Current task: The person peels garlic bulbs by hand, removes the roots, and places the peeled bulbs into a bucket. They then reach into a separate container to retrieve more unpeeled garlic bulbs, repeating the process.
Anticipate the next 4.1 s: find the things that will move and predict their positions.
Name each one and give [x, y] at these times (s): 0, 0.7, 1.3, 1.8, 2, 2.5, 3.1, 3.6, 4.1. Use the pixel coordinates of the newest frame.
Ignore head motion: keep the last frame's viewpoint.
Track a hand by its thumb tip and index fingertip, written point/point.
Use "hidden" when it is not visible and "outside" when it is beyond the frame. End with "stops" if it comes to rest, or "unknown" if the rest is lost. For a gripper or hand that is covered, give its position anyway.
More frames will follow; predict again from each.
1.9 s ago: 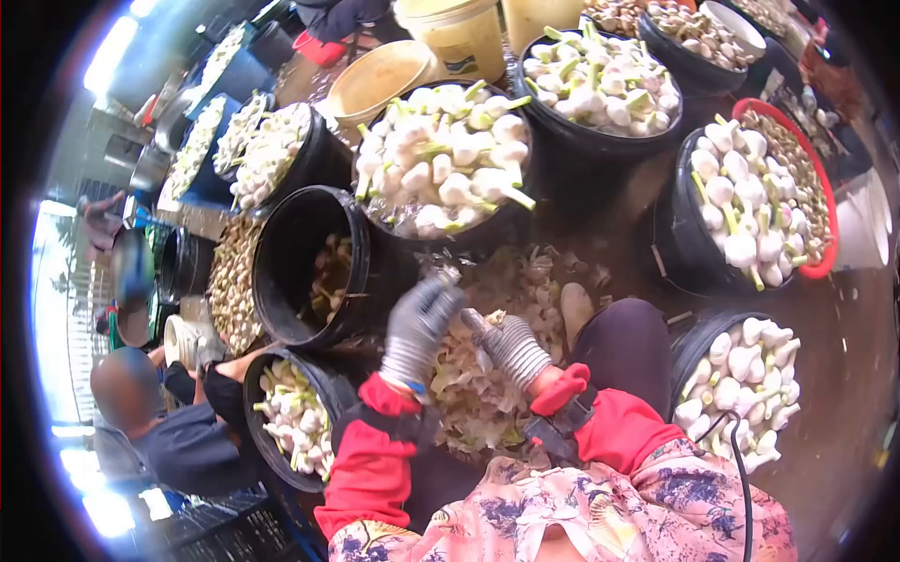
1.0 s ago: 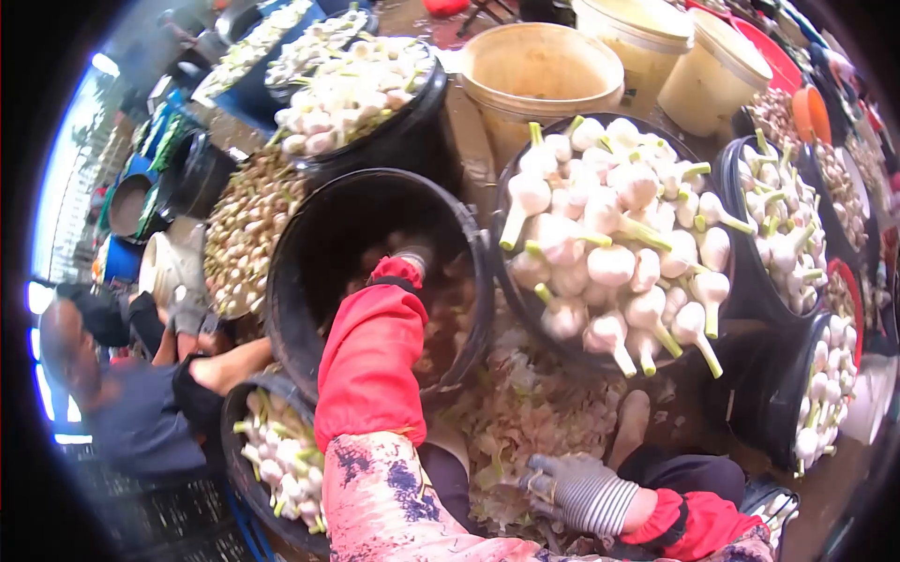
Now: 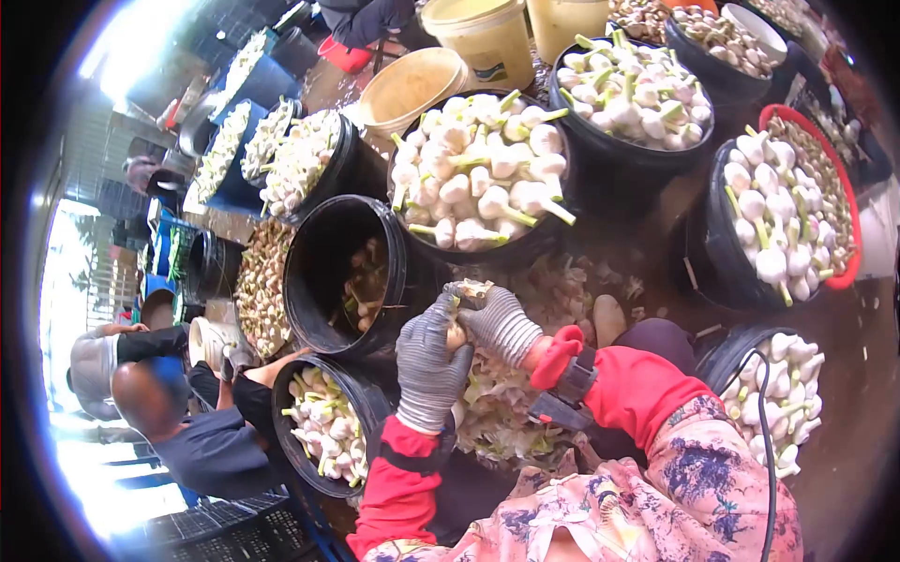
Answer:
garlic bulb: [454, 334] [431, 325] [430, 335] [427, 379] [426, 373] [402, 379] [420, 349] hidden hidden
left hand: [462, 343]/[448, 298] [378, 308]/[416, 295] [407, 330]/[419, 324] [405, 375]/[407, 353] [394, 367]/[406, 352] [373, 362]/[403, 365] [409, 344]/[420, 337] [387, 201]/[374, 187] [390, 280]/[385, 271]
right hand: [454, 312]/[446, 294] [447, 339]/[449, 328] [453, 335]/[455, 330] [442, 370]/[427, 332] [447, 344]/[428, 325] [457, 406]/[448, 395] [458, 412]/[454, 397] [499, 393]/[491, 380] [468, 360]/[476, 350]

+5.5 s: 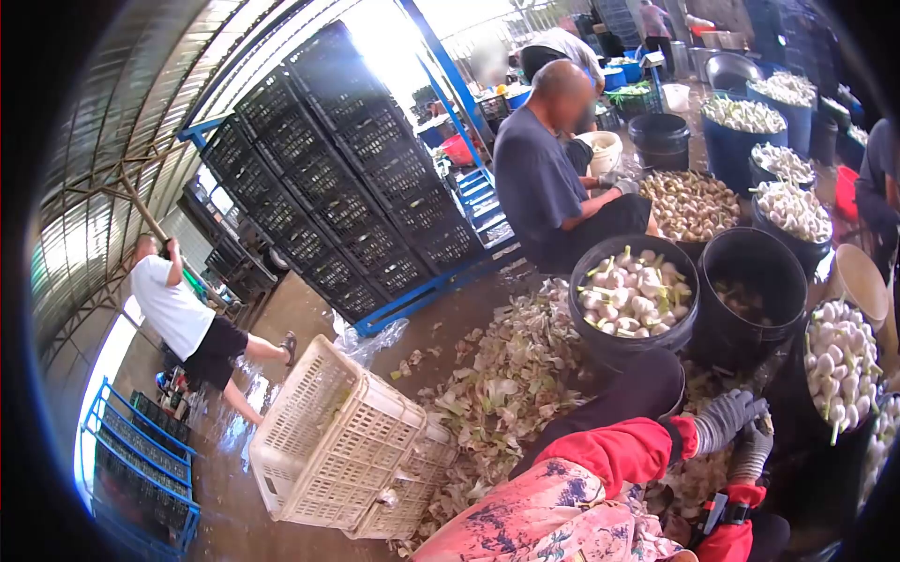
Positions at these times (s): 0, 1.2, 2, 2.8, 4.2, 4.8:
garlic bulb: hidden [767, 395] [745, 397] [745, 412] [747, 403] hidden
left hand: [742, 424]/[760, 402] [781, 361]/[776, 386] [744, 412]/[754, 381] [742, 421]/[755, 398] [745, 382]/[751, 389] [634, 283]/[627, 257]
right hand: [747, 416]/[753, 402] [763, 413]/[766, 407] [759, 411]/[771, 397] [762, 413]/[770, 397] [760, 414]/[772, 389] [743, 423]/[747, 433]

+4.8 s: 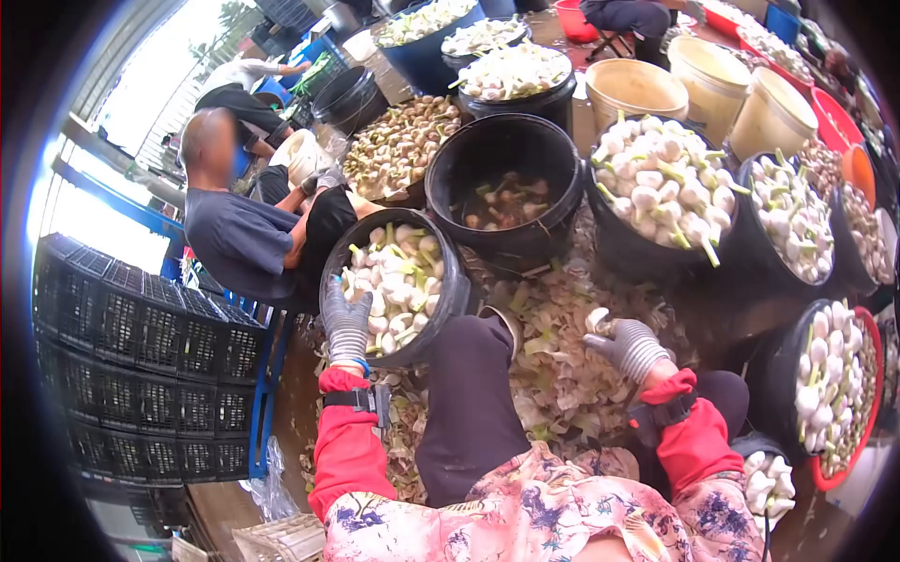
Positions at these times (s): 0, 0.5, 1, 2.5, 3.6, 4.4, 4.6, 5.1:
garlic bulb: hidden hidden hidden [571, 201] [592, 283] [586, 269] [588, 286] [579, 309]
left hand: [367, 295]/[342, 276] [405, 280]/[401, 256] [403, 215]/[399, 207] [568, 210]/[567, 184] [560, 266]/[593, 264] [600, 269]/[582, 253] [583, 271]/[585, 266] [594, 315]/[581, 281]
right hand: [588, 338]/[604, 336] [560, 334]/[578, 338] [562, 306]/[578, 315] [594, 234]/[588, 226] [625, 280]/[622, 254] [589, 298]/[587, 287] [604, 286]/[605, 276] [597, 302]/[593, 275]

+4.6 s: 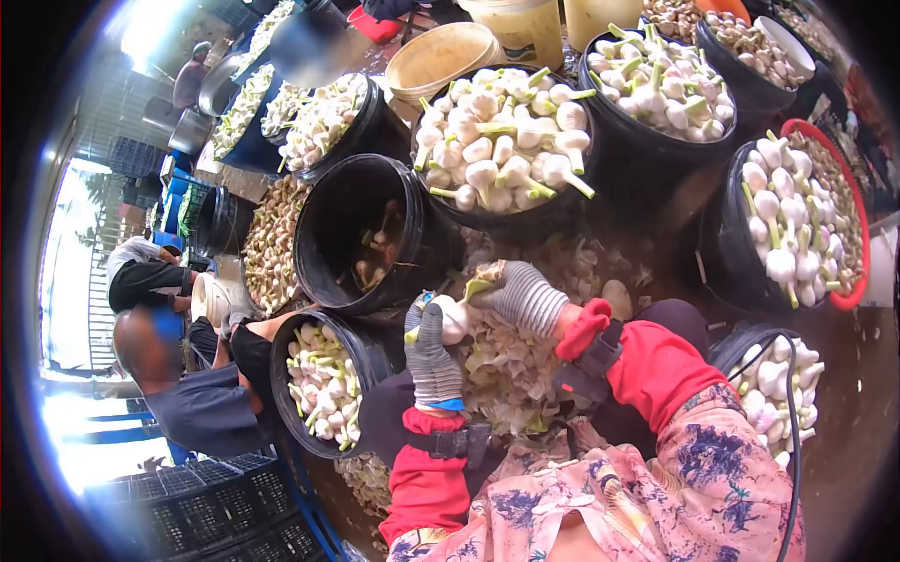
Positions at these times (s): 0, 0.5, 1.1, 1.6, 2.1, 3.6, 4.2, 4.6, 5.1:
garlic bulb: [447, 319] [450, 348] [404, 334] [395, 300] [360, 52] hidden hidden hidden hidden
pinkish garlic bulb: hidden hidden hidden hidden hidden [431, 271] [461, 290] [429, 285] [435, 290]
left hand: [430, 312]/[438, 298] [463, 349]/[442, 316] [415, 340]/[407, 322] [378, 302]/[389, 297] [320, 88]/[334, 86] [448, 283]/[421, 255] [471, 296]/[469, 281] [449, 295]/[414, 274] [462, 304]/[421, 283]
right hand: [473, 301]/[472, 287] [463, 330]/[451, 301] [514, 242]/[497, 217] [498, 406]/[493, 399] [482, 341]/[471, 335] [450, 266]/[454, 242] [470, 272]/[467, 245] [461, 273]/[453, 243] [491, 279]/[481, 259]

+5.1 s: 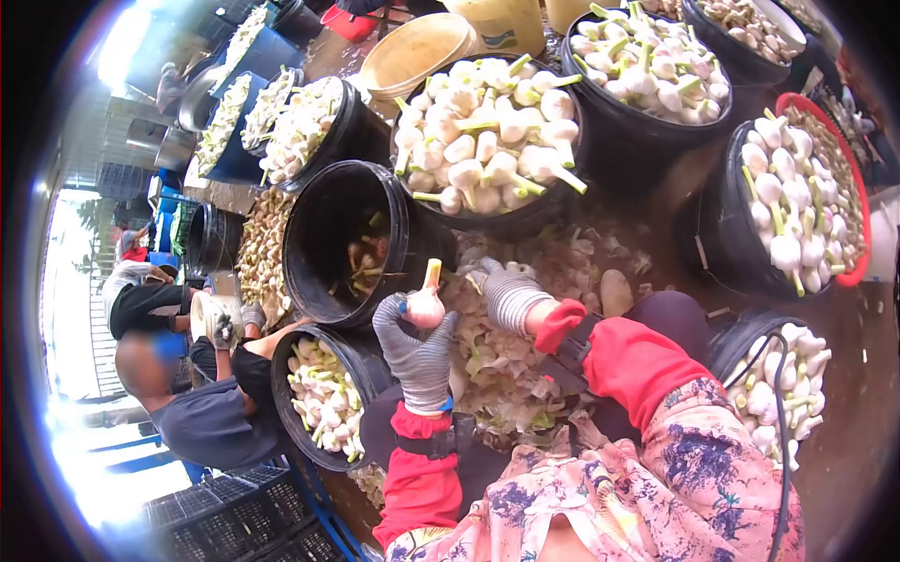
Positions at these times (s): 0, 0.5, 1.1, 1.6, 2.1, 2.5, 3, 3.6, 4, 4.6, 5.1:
pinkish garlic bulb: [423, 308] [451, 307] [431, 307] [421, 297] [441, 326] [473, 319] [450, 344] [447, 319] [450, 343] [457, 352] [419, 318]
left hand: [453, 318]/[408, 303] [459, 314]/[444, 304] [450, 319]/[410, 294] [424, 308]/[404, 282] [450, 322]/[437, 308] [454, 335]/[441, 331] [407, 326]/[422, 301] [446, 342]/[435, 297] [457, 373]/[423, 319] [450, 381]/[419, 313] [425, 347]/[427, 318]
right hand: [483, 285]/[471, 265] [454, 289]/[451, 262] [446, 297]/[446, 297] [447, 288]/[441, 278] [450, 313]/[457, 306] [485, 269]/[488, 275] [433, 321]/[423, 295] [457, 294]/[443, 278] [449, 326]/[438, 302] [465, 262]/[459, 271] [445, 355]/[437, 288]

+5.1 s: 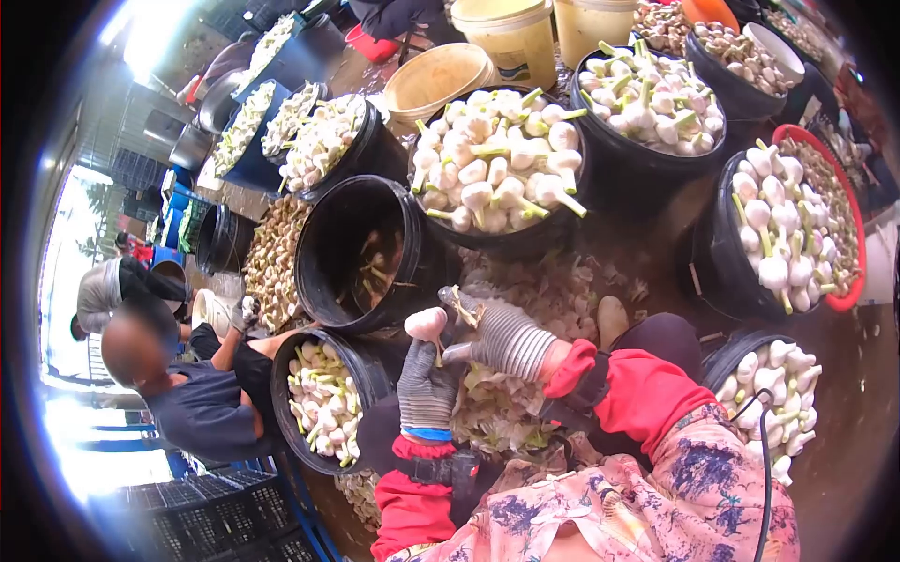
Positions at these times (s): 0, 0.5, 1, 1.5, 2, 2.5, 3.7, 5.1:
pinkish garlic bulb: [426, 323] [433, 298] [445, 283] [524, 172] [480, 199] stops
pinkish garlic bulb: hidden hidden hidden hidden hidden hidden [469, 303] [469, 345]
left hand: [431, 346]/[434, 321] [435, 317]/[449, 322] [458, 299]/[462, 284] [528, 181]/[536, 169] [372, 219]/[374, 219] [421, 250]/[417, 251] [490, 311]/[458, 277] [437, 331]/[453, 313]
right hand: [449, 353]/[447, 292] [518, 216]/[515, 190] [548, 194]/[542, 173] [519, 340]/[512, 334] [497, 351]/[483, 342] [480, 307]/[481, 298] [489, 280]/[479, 261] [486, 281]/[483, 274]

